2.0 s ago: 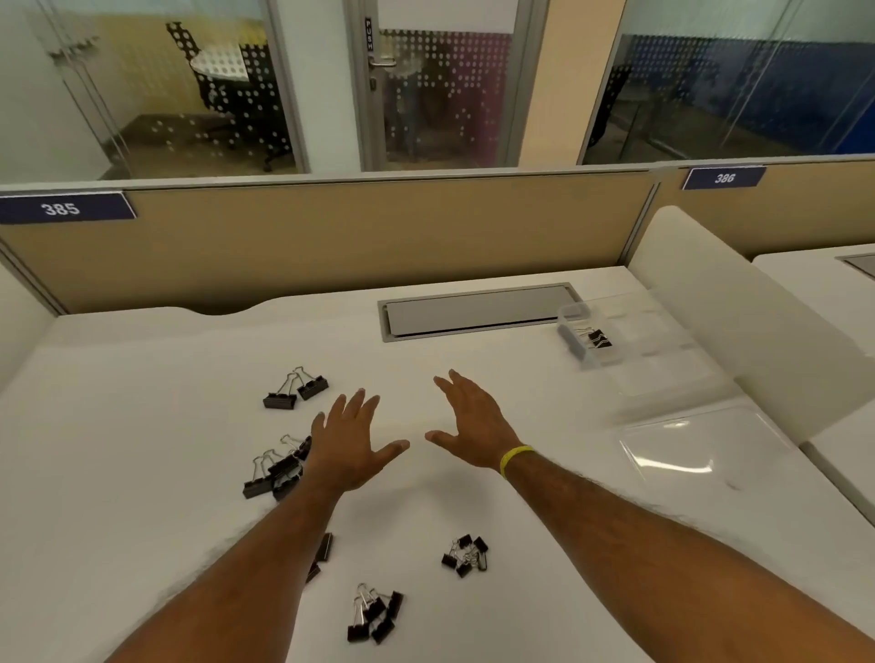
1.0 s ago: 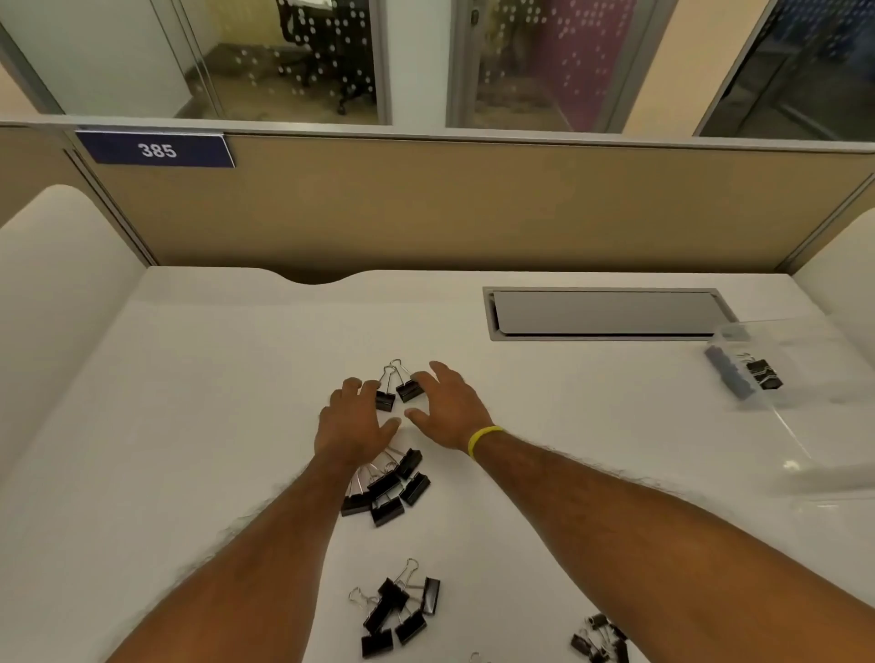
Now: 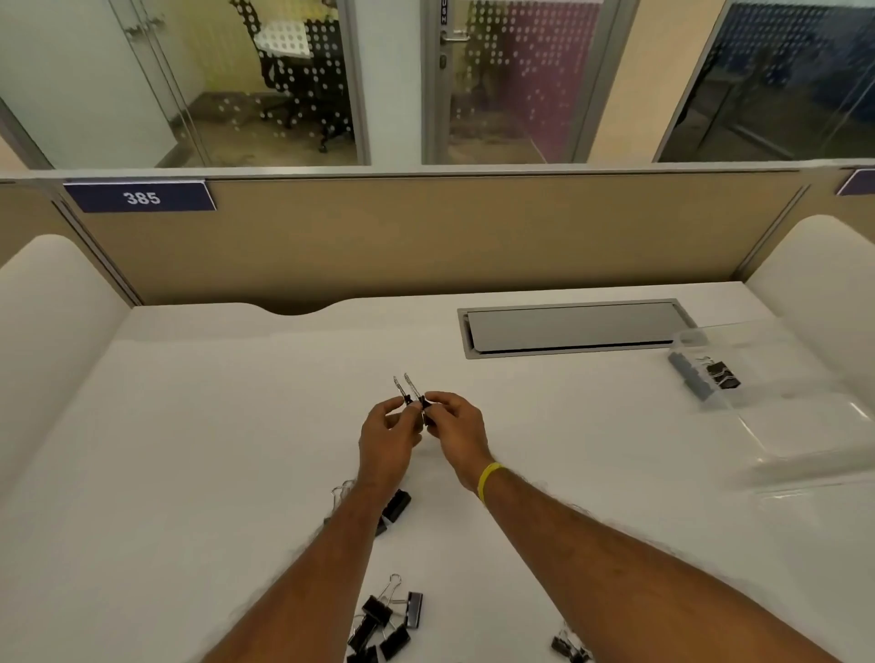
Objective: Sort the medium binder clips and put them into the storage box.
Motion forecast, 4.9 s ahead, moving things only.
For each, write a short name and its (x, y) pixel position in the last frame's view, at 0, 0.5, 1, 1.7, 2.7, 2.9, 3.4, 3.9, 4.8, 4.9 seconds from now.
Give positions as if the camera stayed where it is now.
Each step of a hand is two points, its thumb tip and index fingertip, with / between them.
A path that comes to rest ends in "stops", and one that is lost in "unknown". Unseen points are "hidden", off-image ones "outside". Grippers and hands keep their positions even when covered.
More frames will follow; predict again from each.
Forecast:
large black binder clip: (409, 401) (530, 422) (682, 427) (742, 363) (758, 379) (758, 379) hidden hidden hidden hidden
large black binder clip: (424, 403) (538, 421) (693, 429) (746, 365) (769, 377) (769, 377) hidden hidden hidden hidden
bunch of larger medium black binder clips: (390, 507) (390, 507) (390, 507) (390, 507) (390, 507) (390, 507) (390, 507) (390, 507) (368, 507) (368, 507)
left hand: (413, 404)/(404, 401) (532, 426)/(548, 427) (689, 437)/(706, 437) (688, 412)/(662, 402) (655, 445)/(614, 404) (623, 472)/(581, 417) (524, 562)/(478, 478) (399, 573)/(370, 507) (332, 512)/(318, 481) (332, 511)/(317, 481)
right hand: (430, 410)/(422, 397) (538, 426)/(533, 415) (669, 432)/(671, 420) (735, 371)/(733, 358) (706, 433)/(721, 395) (668, 457)/(688, 408) (552, 532)/(572, 462) (438, 559)/(454, 483) (390, 491)/(385, 481) (396, 490)/(389, 483)

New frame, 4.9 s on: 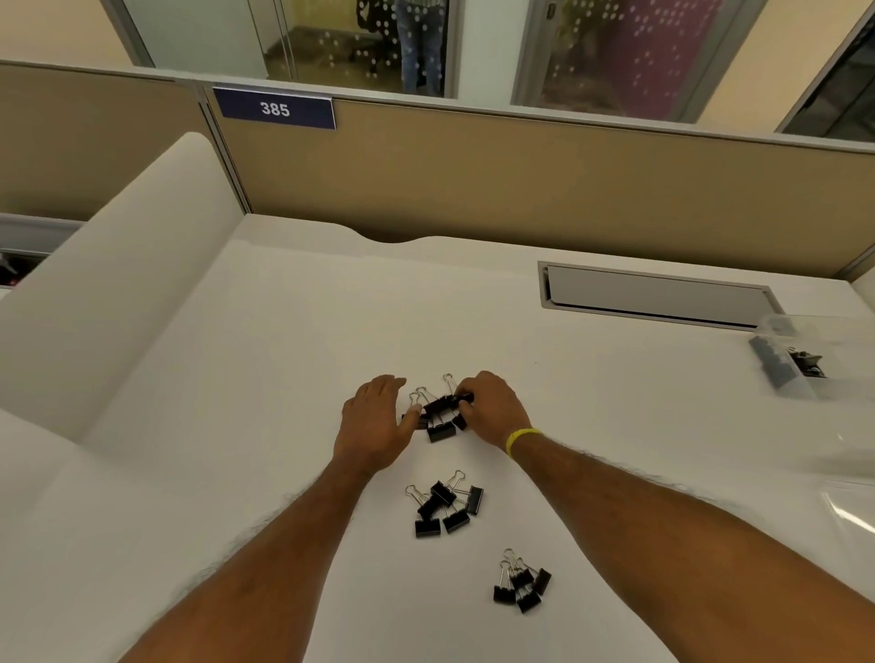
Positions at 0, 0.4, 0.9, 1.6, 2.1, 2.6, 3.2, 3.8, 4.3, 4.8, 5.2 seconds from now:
bunch of larger medium black binder clips: (439, 413) (440, 415) (417, 400) (380, 412) (385, 412) (383, 410) (360, 418) (379, 422) (378, 419) (381, 426) (415, 420)
left hand: (414, 404)/(401, 380) (414, 402)/(402, 377) (403, 382)/(405, 370) (373, 399)/(378, 391) (377, 395)/(384, 392) (371, 398)/(380, 393) (353, 409)/(360, 404) (376, 400)/(392, 404) (375, 408)/(382, 407) (378, 414)/(385, 413) (399, 413)/(407, 415)
right hand: (466, 403)/(459, 397) (459, 404)/(468, 401) (403, 407)/(407, 392) (428, 400)/(434, 384) (421, 400)/(428, 382) (380, 421)/(387, 399) (411, 419)/(409, 409) (391, 423)/(381, 406) (427, 441)/(459, 400) (436, 437)/(455, 415) (425, 428)/(440, 409)

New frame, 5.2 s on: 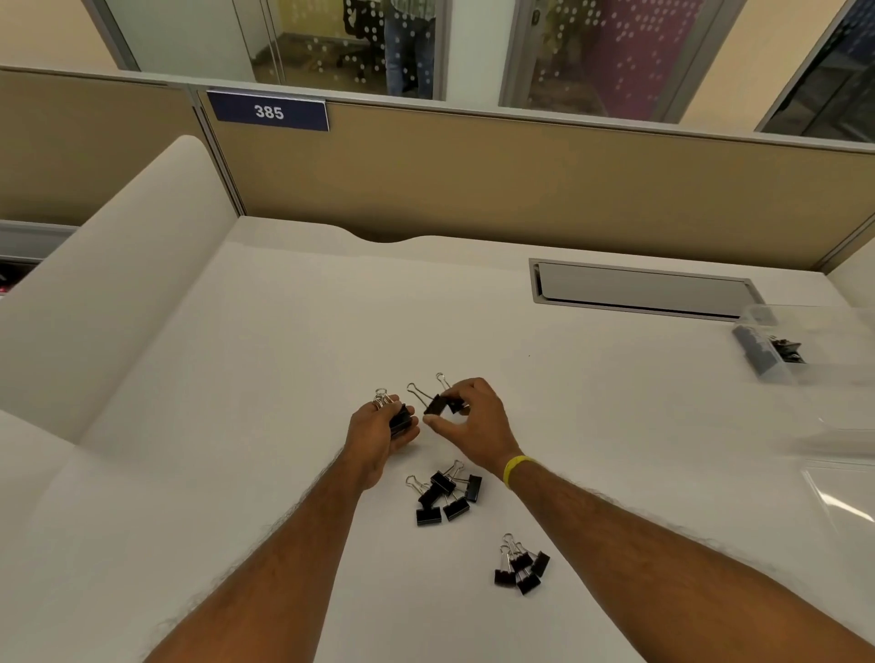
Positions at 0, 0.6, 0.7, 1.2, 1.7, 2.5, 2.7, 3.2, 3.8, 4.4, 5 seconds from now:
bunch of larger medium black binder clips: (414, 413) (488, 406) (515, 409) (667, 421) (831, 392) (836, 342) stops
left hand: (399, 406)/(407, 408) (474, 378)/(505, 395) (505, 381)/(532, 397) (691, 395)/(710, 415) (873, 372)/outside outside outside/(844, 310) outside/(863, 320) (845, 395)/(795, 369) (660, 483)/(616, 409) (473, 482)/(450, 434)
right hand: (425, 419)/(438, 401) (491, 424)/(503, 394) (516, 426)/(529, 397) (698, 420)/(699, 406) (861, 379)/(853, 372) outside/(866, 319) outside/(868, 331) outside (842, 414)/(840, 390) (657, 471)/(680, 418) (527, 507)/(542, 447)

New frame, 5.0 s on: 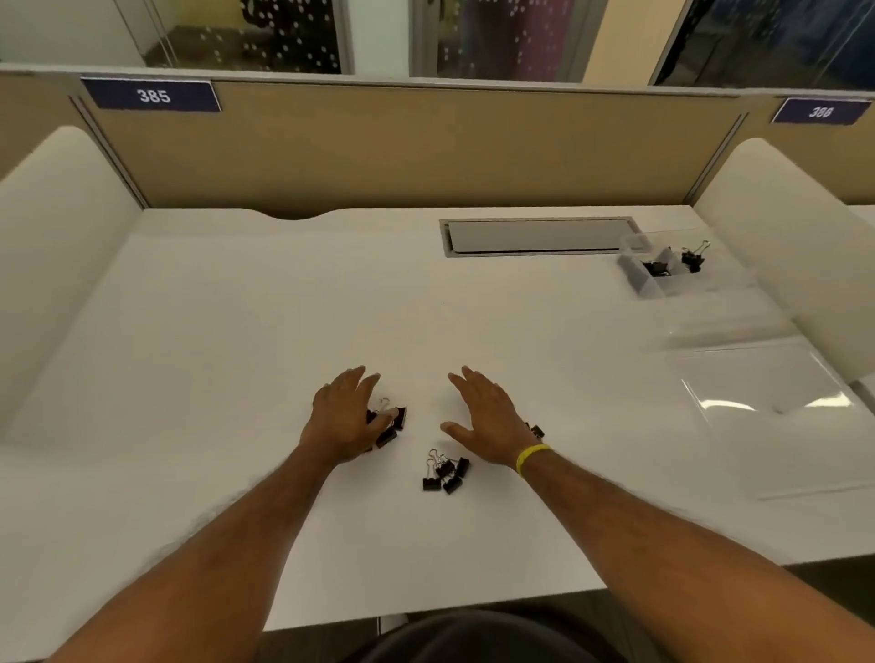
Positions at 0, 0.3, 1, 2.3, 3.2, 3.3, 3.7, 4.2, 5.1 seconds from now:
bunch of medium black binder clips: (390, 424) (390, 424) (365, 432) (366, 407) (290, 427) (288, 429) (296, 433) (334, 426) (376, 402)
left hand: (390, 407)/(369, 375) (342, 419)/(325, 394) (356, 444)/(355, 419) (343, 387)/(342, 382) (275, 405)/(298, 406) (274, 409)/(297, 409) (284, 411)/(304, 409) (299, 414)/(320, 413) (372, 383)/(399, 373)
right hand: (442, 422)/(451, 372) (393, 439)/(395, 385) (384, 430)/(367, 413) (365, 403)/(357, 384) (345, 460)/(343, 410) (346, 460)/(341, 416) (357, 438)/(364, 428) (354, 421)/(361, 414) (370, 403)/(368, 378)

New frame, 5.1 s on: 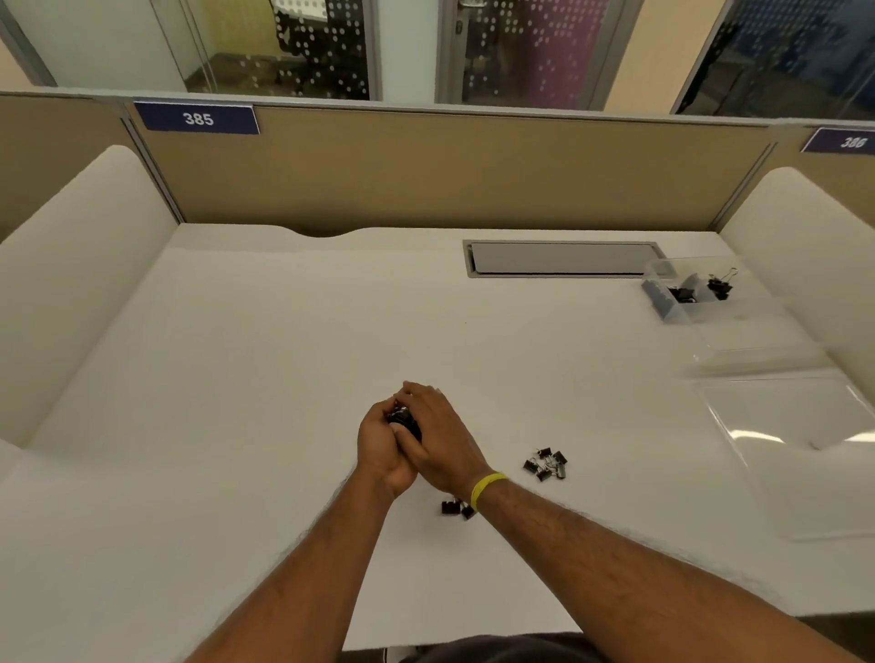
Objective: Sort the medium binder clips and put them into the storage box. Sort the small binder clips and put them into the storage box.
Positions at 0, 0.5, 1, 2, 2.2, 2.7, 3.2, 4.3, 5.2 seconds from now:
bunch of medium black binder clips: (405, 421) (500, 400) (642, 367) (787, 277) (773, 278) (761, 289) stops
left hand: (399, 401)/(426, 392) (502, 374)/(530, 385) (649, 344)/(683, 361) (796, 268)/(824, 264) (782, 254)/(772, 253) (747, 260)/(735, 252) (742, 268)/(730, 258) (741, 311)/(703, 291) (602, 413)/(570, 367)
right hand: (397, 422)/(396, 396) (510, 398)/(504, 380) (659, 365)/(647, 352) (794, 268)/(780, 267) (792, 264)/(779, 267) (797, 274)/(784, 264) (732, 284)/(735, 267) (732, 314)/(737, 289) (615, 415)/(631, 370)

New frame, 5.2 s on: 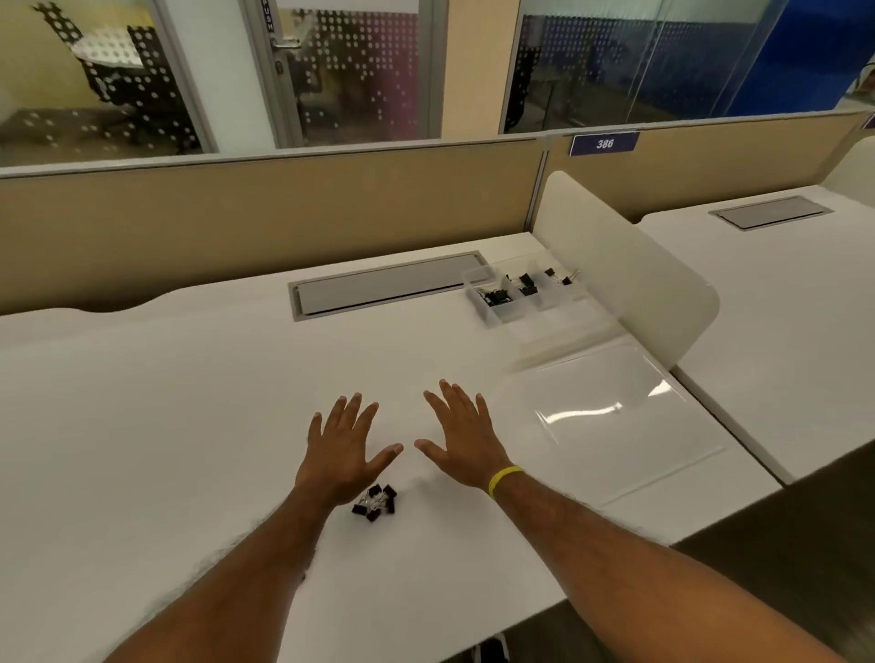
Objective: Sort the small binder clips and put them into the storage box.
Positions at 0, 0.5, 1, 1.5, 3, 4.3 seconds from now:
bunch of small black binder clips: hidden (282, 580) (282, 580) (272, 576) (277, 558) (257, 575)
left hand: (396, 443)/(373, 401) (305, 533)/(288, 484) (277, 608)/(258, 551) (271, 595)/(272, 573) (247, 542)/(235, 528) (201, 550)/(228, 549)
right hand: (419, 438)/(430, 389) (351, 513)/(357, 456) (281, 611)/(277, 536) (276, 592)/(276, 563) (275, 533)/(269, 538) (301, 566)/(301, 560)

